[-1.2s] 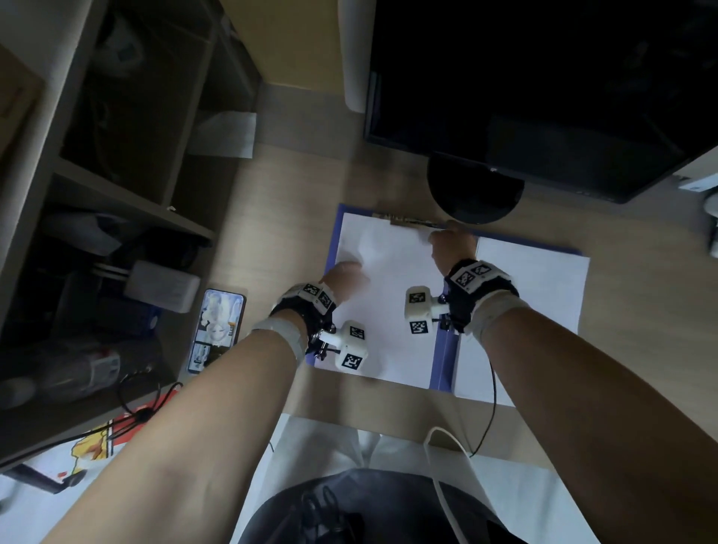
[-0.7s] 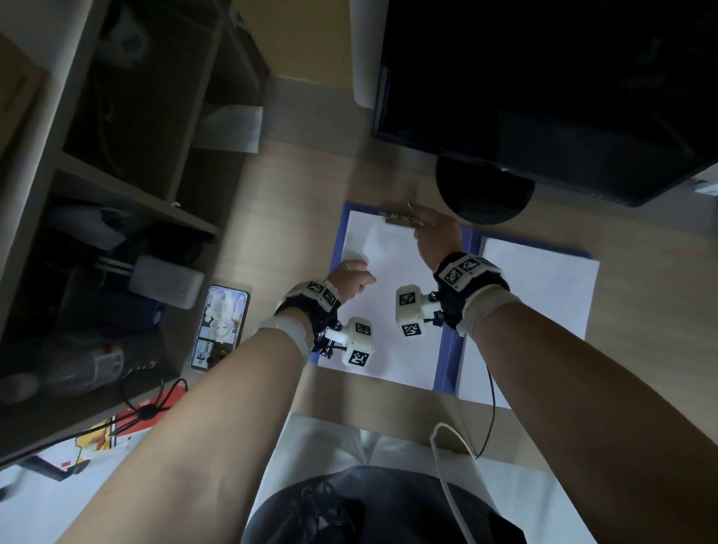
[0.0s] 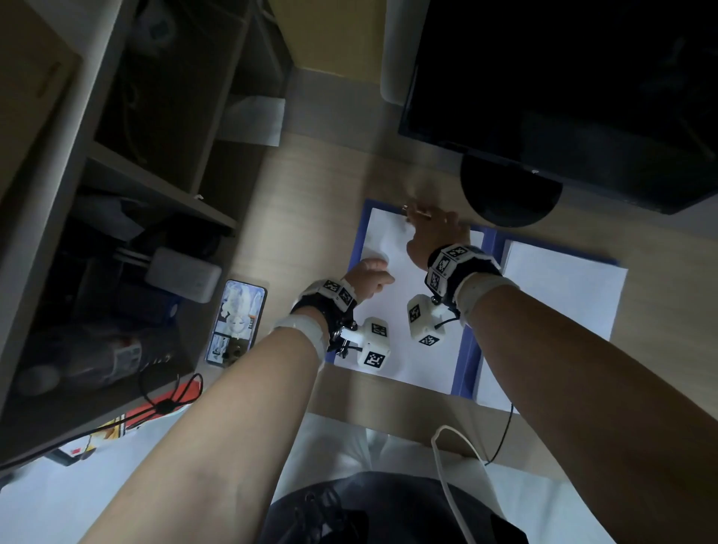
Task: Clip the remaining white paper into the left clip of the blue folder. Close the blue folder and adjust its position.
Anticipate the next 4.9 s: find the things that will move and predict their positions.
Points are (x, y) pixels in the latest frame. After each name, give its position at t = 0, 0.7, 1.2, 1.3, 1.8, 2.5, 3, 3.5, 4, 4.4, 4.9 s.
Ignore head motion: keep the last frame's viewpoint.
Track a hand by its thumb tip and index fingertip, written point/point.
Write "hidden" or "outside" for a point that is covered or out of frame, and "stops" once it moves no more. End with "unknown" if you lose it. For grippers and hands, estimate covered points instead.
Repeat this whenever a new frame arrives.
blue folder: (477, 310) (477, 310) (477, 310) (477, 310) (484, 316) (566, 330) (549, 331) (547, 335) (457, 306) (378, 282) (367, 233)
left hand: (390, 280)/(385, 268) (385, 280)/(382, 271) (364, 273)/(340, 278) (366, 279)/(341, 282) (379, 251)/(370, 268) (557, 314)/(545, 317) (540, 317)/(504, 315) (533, 325)/(496, 316) (432, 294)/(411, 293) (340, 265)/(332, 282) (317, 287)/(308, 302)
right hand: (420, 240)/(412, 205) (414, 244)/(414, 205) (436, 295)/(465, 278) (432, 301)/(465, 284) (435, 284)/(438, 283) (645, 309)/(620, 305) (601, 342)/(596, 341) (594, 332)/(607, 328) (499, 300)/(505, 307) (421, 293)/(432, 300) (408, 261)/(411, 270)

